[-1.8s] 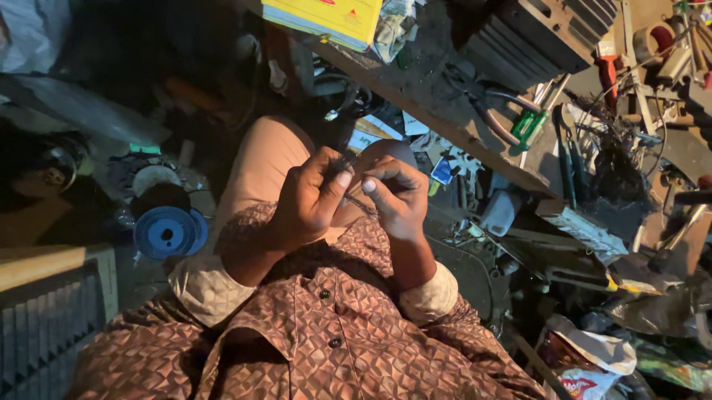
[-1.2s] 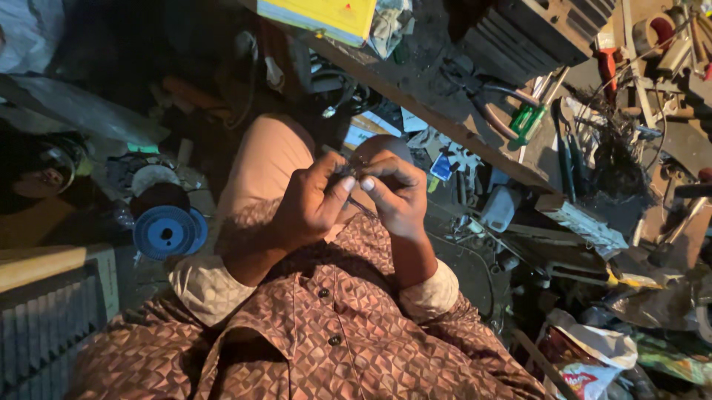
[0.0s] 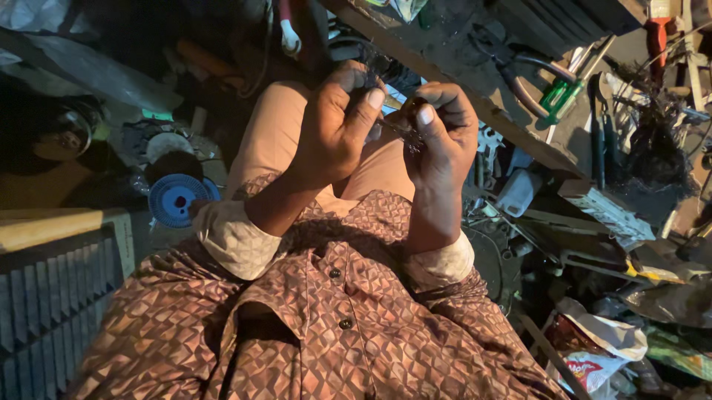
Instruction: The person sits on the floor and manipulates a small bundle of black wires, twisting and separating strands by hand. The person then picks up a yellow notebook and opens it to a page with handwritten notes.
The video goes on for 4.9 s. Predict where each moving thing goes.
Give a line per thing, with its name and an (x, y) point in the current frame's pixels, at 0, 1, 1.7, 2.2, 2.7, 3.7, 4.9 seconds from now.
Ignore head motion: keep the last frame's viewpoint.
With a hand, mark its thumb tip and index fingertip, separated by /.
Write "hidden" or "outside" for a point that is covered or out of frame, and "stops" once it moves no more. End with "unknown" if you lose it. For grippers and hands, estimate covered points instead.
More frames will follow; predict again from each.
left hand: (381, 93)/(383, 99) (379, 95)/(379, 107) (376, 100)/(379, 109) (372, 99)/(374, 108) (380, 106)/(379, 114) (380, 106)/(383, 109) (376, 101)/(377, 108)
right hand: (425, 109)/(424, 100) (412, 115)/(422, 106) (402, 125)/(404, 120) (390, 138)/(393, 131) (421, 123)/(418, 109) (411, 109)/(414, 111) (392, 144)/(393, 138)

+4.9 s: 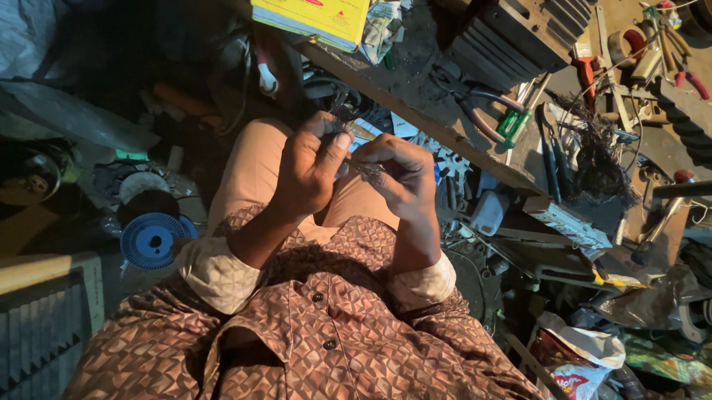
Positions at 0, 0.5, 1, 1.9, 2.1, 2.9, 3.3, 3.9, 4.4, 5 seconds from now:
small bundle of black wires: (349, 156) (350, 144) (350, 145) (365, 181) (364, 182) (342, 167) (345, 170) (345, 168) (345, 169) (353, 167)
left hand: (346, 135)/(348, 141) (348, 139)/(345, 136) (348, 141)/(346, 141) (365, 171)/(358, 170) (365, 174)/(362, 171) (343, 149)/(341, 156) (348, 154)/(347, 158) (346, 153)/(339, 160) (346, 154)/(340, 154) (352, 152)/(350, 152)
right hand: (364, 173)/(365, 167) (364, 172)/(357, 158) (357, 167)/(356, 158) (374, 166)/(381, 164) (372, 166)/(382, 165) (385, 159)/(384, 156) (380, 163)/(387, 146) (377, 170)/(376, 161) (383, 165)/(376, 150) (386, 151)/(383, 136)

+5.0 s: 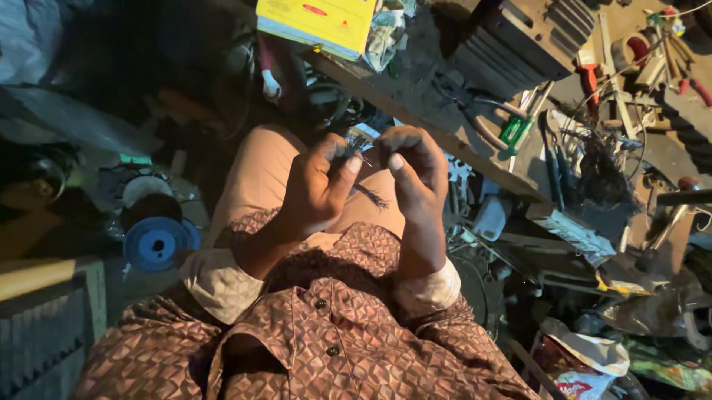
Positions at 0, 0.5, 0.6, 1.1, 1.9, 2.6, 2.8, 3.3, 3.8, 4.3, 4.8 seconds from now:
small bundle of black wires: (358, 174) (356, 171) (356, 169) (358, 172) (352, 165) (364, 181) (362, 179) (344, 166) (343, 170) (345, 170) (351, 172)
left hand: (357, 159)/(355, 159) (354, 156)/(354, 158) (352, 155)/(352, 155) (354, 158)/(354, 159) (353, 153)/(354, 156) (363, 168)/(365, 165) (360, 165)/(363, 160) (342, 148)/(343, 152) (341, 153)/(346, 155) (344, 154)/(348, 154) (349, 157)/(352, 159)
right hand: (391, 159)/(388, 144) (373, 153)/(375, 151) (376, 157)/(378, 154) (373, 168)/(369, 159) (363, 182)/(364, 178) (375, 158)/(382, 158) (372, 159)/(377, 163) (382, 156)/(384, 153) (376, 171)/(376, 154) (374, 172)/(378, 145) (381, 159)/(386, 141)

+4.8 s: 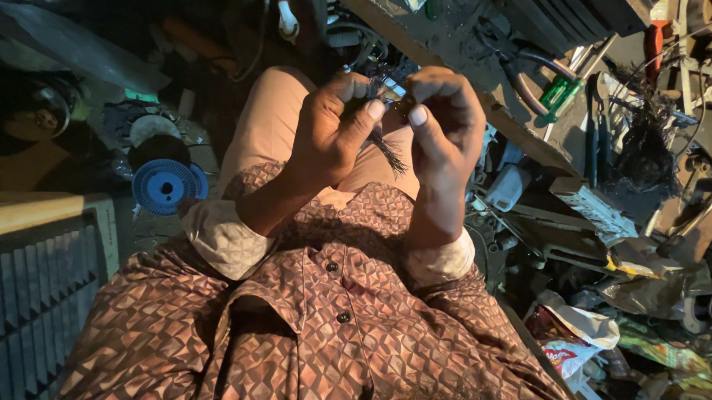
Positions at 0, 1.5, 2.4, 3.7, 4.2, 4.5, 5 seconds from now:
small bundle of black wires: (379, 124) (383, 123) (386, 128) (387, 106) (378, 120) (377, 120) (387, 126)
right hand: (416, 111)/(423, 91) (407, 123)/(409, 118) (404, 107)/(411, 103) (405, 109)/(406, 105) (416, 108)/(413, 86) (409, 130)/(403, 118) (401, 103)/(407, 94)

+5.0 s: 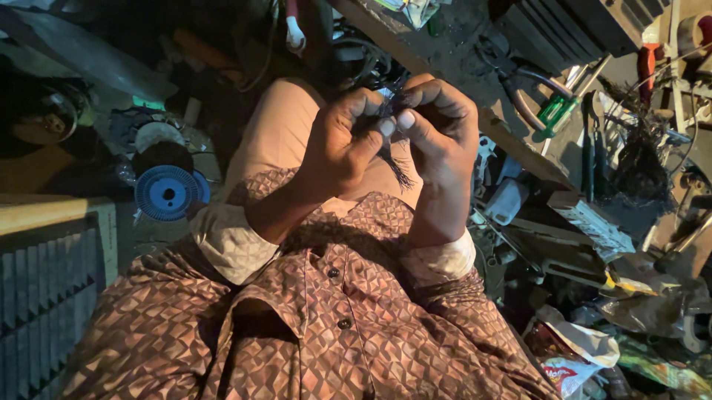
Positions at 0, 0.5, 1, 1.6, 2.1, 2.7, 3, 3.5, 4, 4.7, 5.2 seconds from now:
small bundle of black wires: (389, 138) (389, 137) (391, 140) (391, 141) (392, 140) (389, 139) (395, 100) (409, 57) (413, 67) (405, 108) (403, 107)
left hand: (385, 126)/(385, 124) (384, 120)/(384, 121) (388, 125)/(389, 126) (390, 124)/(391, 126) (390, 126)/(390, 127) (387, 125)/(385, 126) (393, 82)/(390, 91) (399, 67)/(403, 67) (402, 72)/(402, 74) (401, 95)/(402, 103) (397, 85)/(397, 93)
right hand: (404, 117)/(410, 108) (406, 121)/(410, 120) (410, 116)/(417, 105) (422, 118)/(425, 103) (427, 111)/(424, 114) (414, 126)/(417, 125) (409, 98)/(409, 99) (424, 48)/(425, 36) (420, 51)/(424, 61) (422, 88)/(422, 92) (422, 88)/(411, 97)

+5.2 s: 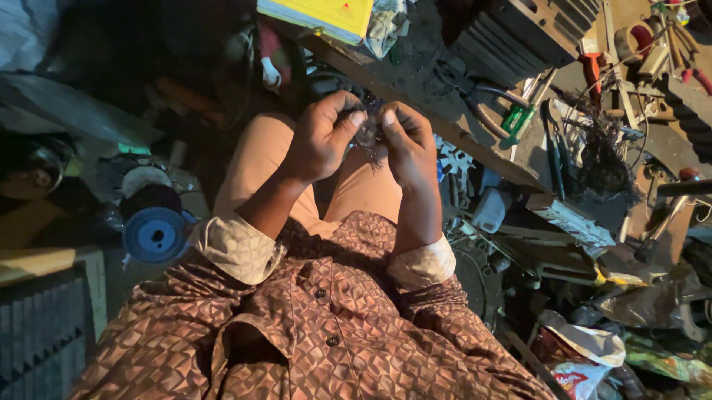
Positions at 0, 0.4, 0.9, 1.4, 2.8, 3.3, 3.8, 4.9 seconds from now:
right hand: (387, 113)/(378, 121) (374, 124)/(380, 132) (367, 130)/(371, 132) (369, 131)/(373, 136) (385, 116)/(384, 115) (385, 115)/(383, 118) (383, 119)/(388, 112) (380, 123)/(385, 121)

